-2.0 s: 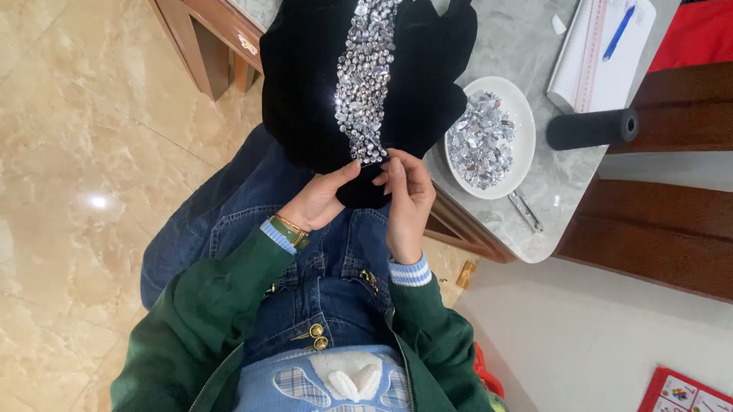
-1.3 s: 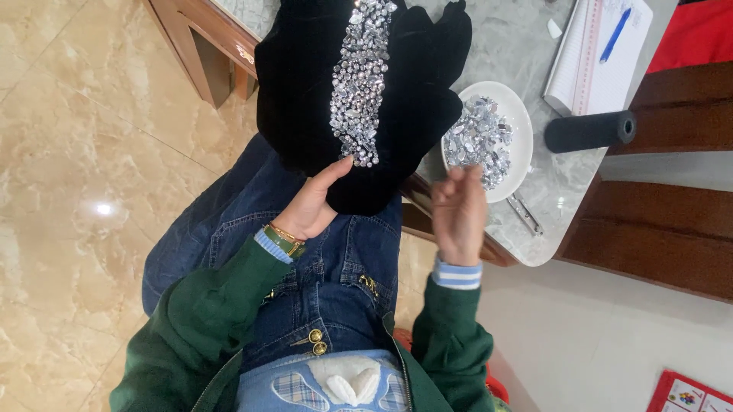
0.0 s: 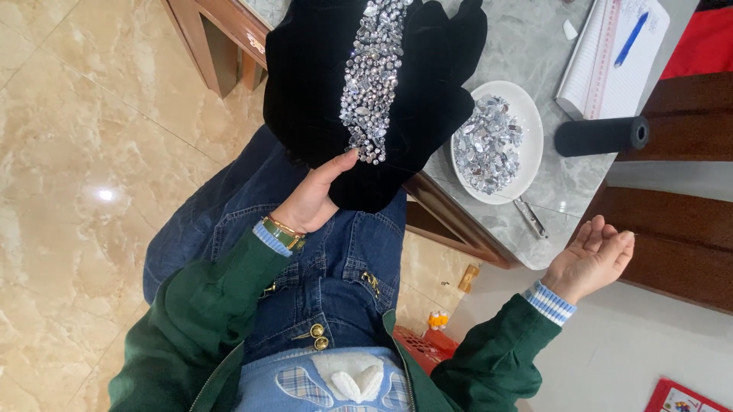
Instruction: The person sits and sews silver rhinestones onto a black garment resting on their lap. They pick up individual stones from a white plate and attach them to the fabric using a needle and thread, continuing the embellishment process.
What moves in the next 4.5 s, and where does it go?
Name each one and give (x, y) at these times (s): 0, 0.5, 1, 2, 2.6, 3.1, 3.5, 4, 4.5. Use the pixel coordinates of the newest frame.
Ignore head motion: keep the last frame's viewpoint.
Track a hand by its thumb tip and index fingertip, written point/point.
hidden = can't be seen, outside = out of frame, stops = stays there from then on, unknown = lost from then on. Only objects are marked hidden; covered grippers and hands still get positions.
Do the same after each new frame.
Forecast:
black velvet garment with rhinestone band: (370, 89) (367, 82) (392, 39) (374, 64) (367, 63) (390, 42) (397, 31) (394, 25) (394, 25)
sewing needle with black thread: hidden (446, 85) (424, 110) (386, 154) (395, 150) (407, 121) hidden hidden hidden
left hand: (353, 154)/(377, 147) (356, 165)/(368, 150) (376, 92)/(392, 95) (321, 74)/(305, 75) (317, 58)/(243, 13) outside outside (468, 142)/(473, 150) (464, 134)/(457, 150)
right hand: (627, 234)/(624, 234) (428, 95)/(447, 64) outside (377, 168)/(382, 133) (384, 163)/(395, 125) (386, 134)/(416, 97) (418, 186)/(416, 155) (423, 258)/(415, 252) (429, 249)/(423, 246)

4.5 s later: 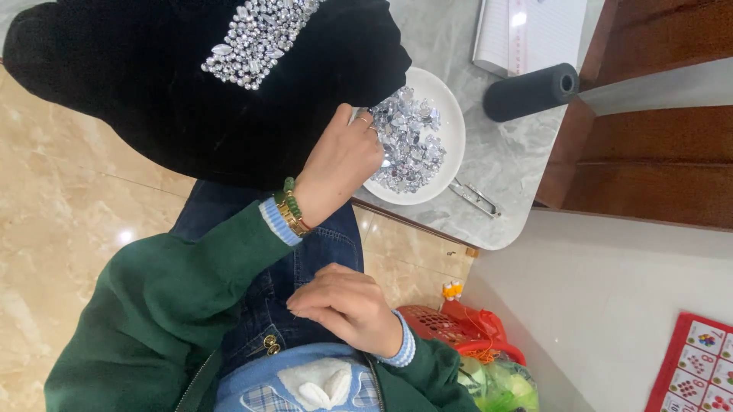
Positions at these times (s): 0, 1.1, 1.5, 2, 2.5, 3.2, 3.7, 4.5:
sewing needle with black thread: hidden (277, 150) (276, 150) (280, 155) (280, 159) (278, 164) (265, 149) (250, 113)
left hand: (362, 143)/(357, 163) (263, 139)/(279, 136) (256, 142)/(273, 145) (258, 152)/(274, 148) (262, 156)/(279, 155) (261, 155)/(274, 155) (252, 144)/(265, 138) (235, 122)/(238, 109)
right hand: (299, 309)/(292, 307) (287, 154)/(277, 146) (294, 151)/(283, 144) (298, 155)/(287, 150) (297, 157)/(285, 155) (295, 163)/(285, 160) (273, 149)/(263, 144) (258, 121)/(249, 101)

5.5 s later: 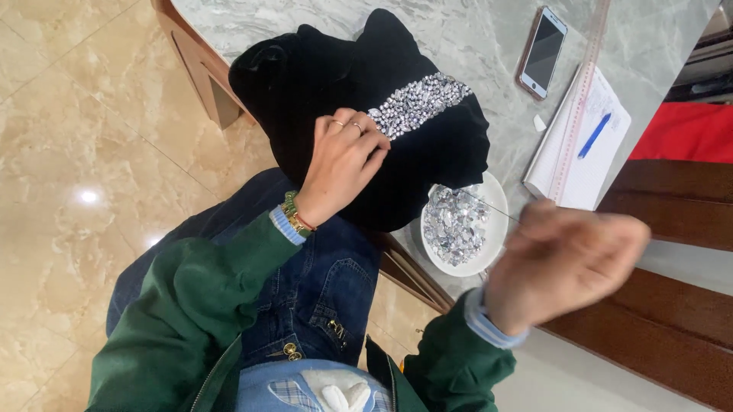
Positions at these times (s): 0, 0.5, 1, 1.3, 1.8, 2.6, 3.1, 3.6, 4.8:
black velvet garment with rhinestone band: (366, 114) (364, 115) (365, 117) (366, 118) (363, 119) (358, 126) (364, 124) (368, 126) (365, 130)
sewing needle with black thread: hidden hidden (617, 370) (611, 364) hidden hidden (352, 215) hidden (375, 180)
left hand: (386, 145)/(387, 152) (376, 142)/(378, 147) (377, 153)/(379, 149) (372, 149)/(376, 148) (300, 186)/(287, 172) (299, 188)/(285, 160) (350, 172)/(333, 157) (387, 181)/(358, 174) (367, 192)/(364, 186)
right hand: (602, 223)/(587, 224) (693, 410)/outside outside (670, 402)/outside (538, 291)/(537, 295) (415, 249)/(412, 251) (332, 234)/(353, 204) (336, 242)/(335, 240) (380, 185)/(379, 179)

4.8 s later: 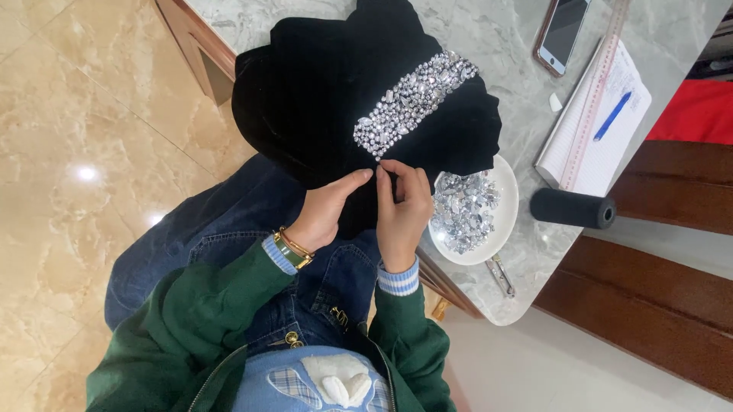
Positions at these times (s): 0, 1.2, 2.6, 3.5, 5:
sewing needle with black thread: (379, 164) (380, 168) (381, 163) (377, 161) (361, 185)
small silver rhinestone: (378, 158) (378, 158) (378, 158) (361, 155) (367, 154)
right hand: (384, 169)/(384, 163) (393, 176)/(387, 171) (396, 169)/(389, 165) (387, 164)/(380, 158) (373, 188)/(367, 189)

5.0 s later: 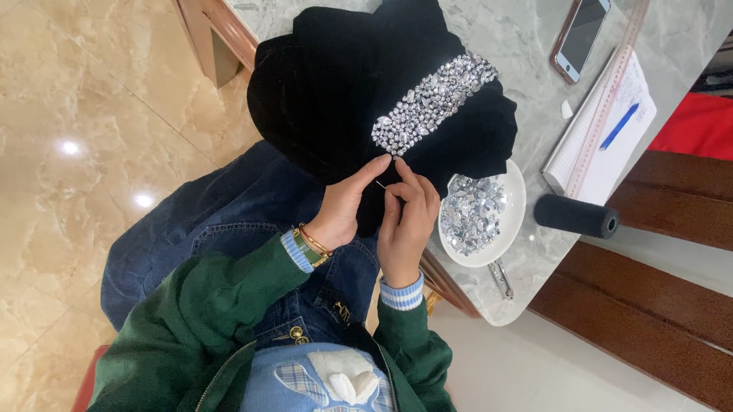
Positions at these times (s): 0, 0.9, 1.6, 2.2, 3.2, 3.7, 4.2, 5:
sewing needle with black thread: (381, 185) (405, 165) (404, 163) (404, 163) (405, 163) (405, 161) (386, 165) (385, 170)
left hand: (394, 164)/(387, 161) (395, 168)/(390, 157) (395, 170)/(390, 157) (394, 176)/(390, 165) (397, 178)/(391, 164) (390, 171)/(389, 162) (385, 171)/(385, 160) (379, 179)/(378, 166)
right hand: (393, 189)/(387, 191) (423, 172)/(418, 171) (422, 167)/(415, 167) (422, 163)/(415, 165) (419, 160)/(414, 162) (417, 160)/(413, 161) (396, 171)/(393, 162) (390, 173)/(390, 166)

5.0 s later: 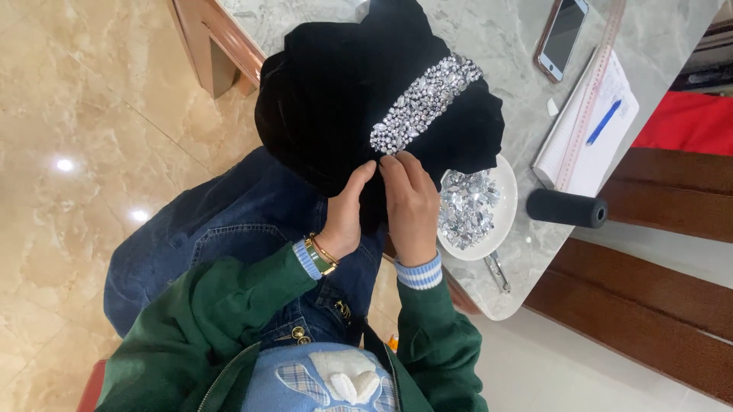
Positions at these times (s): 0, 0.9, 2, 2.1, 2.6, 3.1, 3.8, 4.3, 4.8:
black velvet garment with rhinestone band: (379, 105) (384, 116) (387, 116) (387, 118) (387, 118) (389, 118) (388, 119) (389, 126) (388, 132)
left hand: (373, 172)/(372, 161) (382, 194)/(388, 173) (389, 183)/(388, 171) (389, 184)/(389, 171) (399, 185)/(390, 175) (398, 186)/(391, 176) (393, 193)/(385, 180) (358, 248)/(361, 243) (333, 267)/(359, 226)
right hand: (384, 166)/(383, 159) (332, 277)/(322, 279) (137, 401)/(120, 393) (179, 361)/(171, 352) (418, 185)/(418, 173) (406, 177)/(409, 166) (410, 178)/(414, 169) (328, 258)/(352, 222) (375, 252)/(378, 248)

